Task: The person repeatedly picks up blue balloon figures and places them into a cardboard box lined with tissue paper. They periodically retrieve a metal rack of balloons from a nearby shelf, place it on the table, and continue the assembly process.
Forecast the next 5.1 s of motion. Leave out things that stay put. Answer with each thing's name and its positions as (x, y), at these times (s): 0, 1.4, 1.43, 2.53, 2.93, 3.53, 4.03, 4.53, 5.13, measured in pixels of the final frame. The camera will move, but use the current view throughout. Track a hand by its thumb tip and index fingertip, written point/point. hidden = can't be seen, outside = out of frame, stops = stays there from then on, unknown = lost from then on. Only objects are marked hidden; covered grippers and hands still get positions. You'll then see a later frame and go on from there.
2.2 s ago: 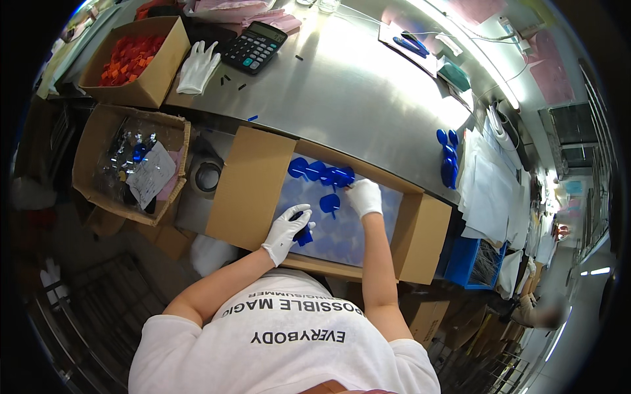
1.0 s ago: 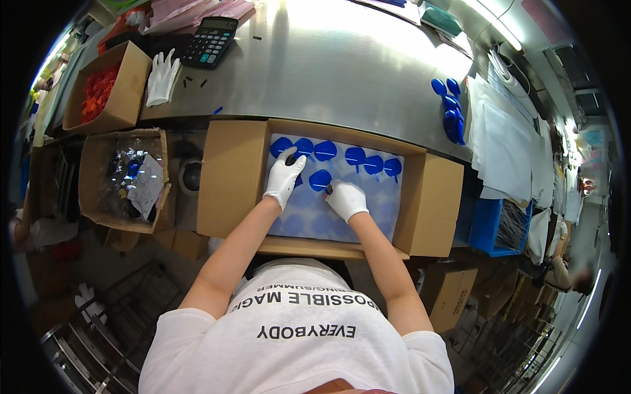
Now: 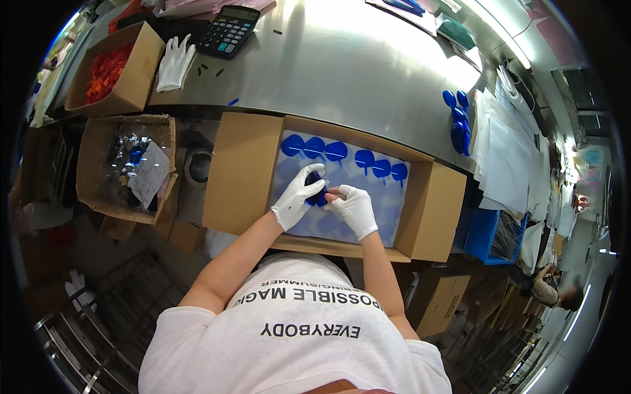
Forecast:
stack of blue lenses: (315, 190) (312, 195) (312, 195) (282, 179) (307, 200) (264, 165) (293, 175) (345, 205) hidden
left hand: (321, 179)/(322, 168) (321, 192)/(317, 179) (323, 192)/(319, 180) (293, 171)/(296, 163) (322, 194)/(321, 189) (255, 141)/(270, 133) (295, 164)/(305, 161) (358, 203)/(358, 190) (304, 197)/(297, 170)
right hand: (325, 194)/(326, 192) (339, 212)/(341, 211) (333, 213)/(334, 212) (366, 219)/(371, 222) (311, 218)/(312, 218) (307, 233)/(312, 232) (381, 240)/(384, 241) (347, 218)/(347, 215) (373, 194)/(377, 194)

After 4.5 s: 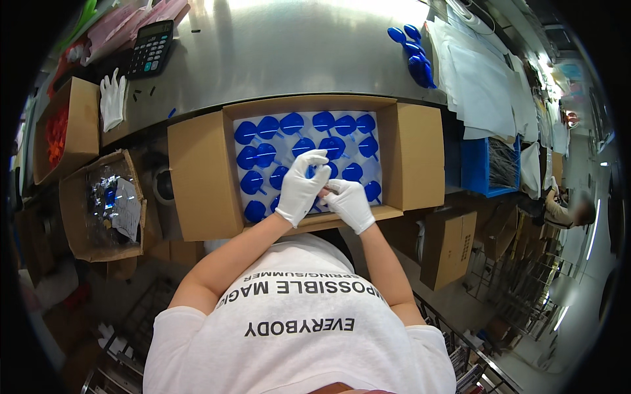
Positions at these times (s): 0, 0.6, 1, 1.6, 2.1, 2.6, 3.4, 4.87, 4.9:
translucent white liner sheet: (483, 95) (483, 95) (483, 95) (485, 92) (358, 145) (314, 162) (301, 171) stops
left hand: (327, 169)/(324, 156) (277, 179)/(261, 155) (285, 175)/(275, 150) (252, 190)/(246, 169) (286, 140)/(263, 127) (274, 179)/(266, 154) (331, 173)/(344, 147) (323, 313)/(333, 301) (322, 312)/(332, 300)
right hand: (321, 188)/(322, 185) (347, 155)/(352, 154) (358, 154)/(363, 154) (450, 118)/(451, 118) (323, 174)/(318, 153) (350, 175)/(353, 154) (387, 232)/(397, 222) (336, 326)/(336, 330) (334, 322)/(334, 326)

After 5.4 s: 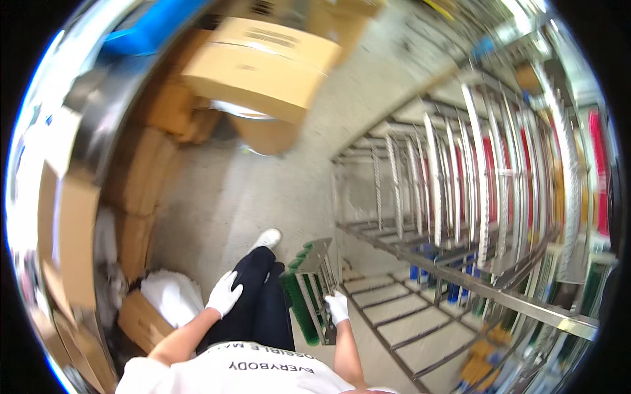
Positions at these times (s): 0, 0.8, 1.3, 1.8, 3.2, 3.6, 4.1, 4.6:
metal rack of green lenses: (313, 291) hidden (83, 378) (94, 369) hidden hidden hidden hidden
tall metal shelf trolley: (463, 207) hidden hidden hidden (517, 281) (511, 270) (518, 290) (532, 324)
left hand: (241, 288)/(233, 273) (78, 384)/(67, 361) outside outside (177, 283)/(193, 253) (544, 75)/(532, 46) (552, 280)/(540, 280) (549, 290)/(556, 256)

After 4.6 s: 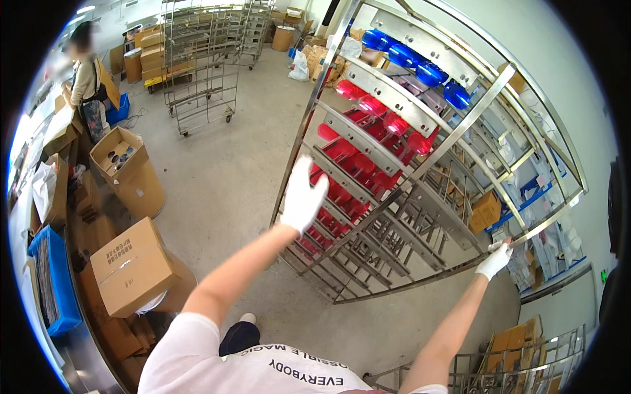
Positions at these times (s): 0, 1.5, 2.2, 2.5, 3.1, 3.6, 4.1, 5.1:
tall metal shelf trolley: (414, 167) (323, 166) (313, 187) (276, 207) (282, 195) (298, 172) (371, 172) (371, 172)
metal rack for blue lenses: hidden (215, 245) (215, 245) (215, 245) (215, 245) (215, 245) (215, 245) (211, 272)
left hand: (326, 181)/(310, 160) (321, 278)/(325, 259) (180, 107)/(177, 114) (177, 123)/(174, 131) (164, 141)/(164, 154) (175, 154)/(175, 165) (201, 281)/(203, 279) (202, 369)/(208, 367)
right hand: (507, 239)/(502, 242) (415, 266)/(430, 258) (454, 283)/(451, 276) (453, 266)/(444, 262) (447, 276)/(447, 268) (457, 251)/(444, 256) (306, 306)/(307, 304) (228, 263)/(232, 258)

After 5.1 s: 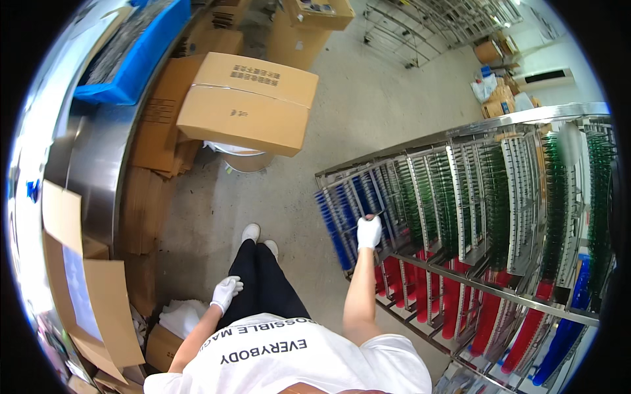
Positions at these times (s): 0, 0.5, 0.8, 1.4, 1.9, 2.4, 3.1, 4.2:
metal rack for blue lenses: (353, 219) (218, 225) hidden hidden hidden hidden hidden (38, 290)
left hand: (233, 279)/(239, 279) (119, 317)/(95, 315) (117, 310)/(111, 308) (71, 342)/(77, 337) (57, 342)/(62, 339) unknown
right hand: (362, 218)/(368, 216) (265, 221)/(273, 215) (29, 226)/(22, 227) unknown

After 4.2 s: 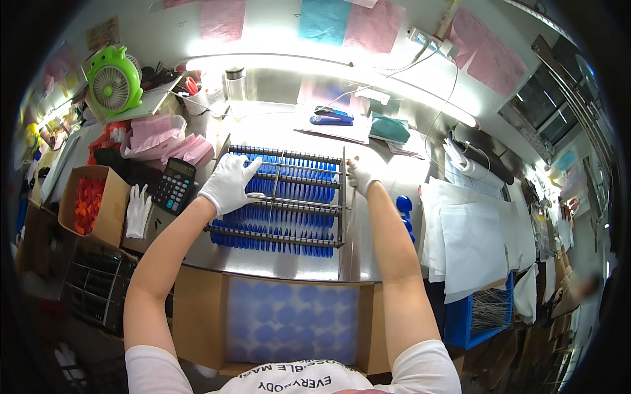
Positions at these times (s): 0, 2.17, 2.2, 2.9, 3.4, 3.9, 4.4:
metal rack for blue lenses: (279, 200) (163, 239) (130, 226) hidden hidden hidden hidden
stack of blue lenses: hidden (278, 255) (278, 255) (278, 255) (278, 255) (278, 255) (301, 240)
left hand: (261, 196)/(258, 157) (165, 211)/(164, 179) (125, 205)/(120, 174) (131, 287)/(124, 273) (154, 282)/(150, 269) (242, 283)/(232, 257) (282, 256)/(276, 231)
right hand: (363, 159)/(359, 166) outside/(83, 311) unknown

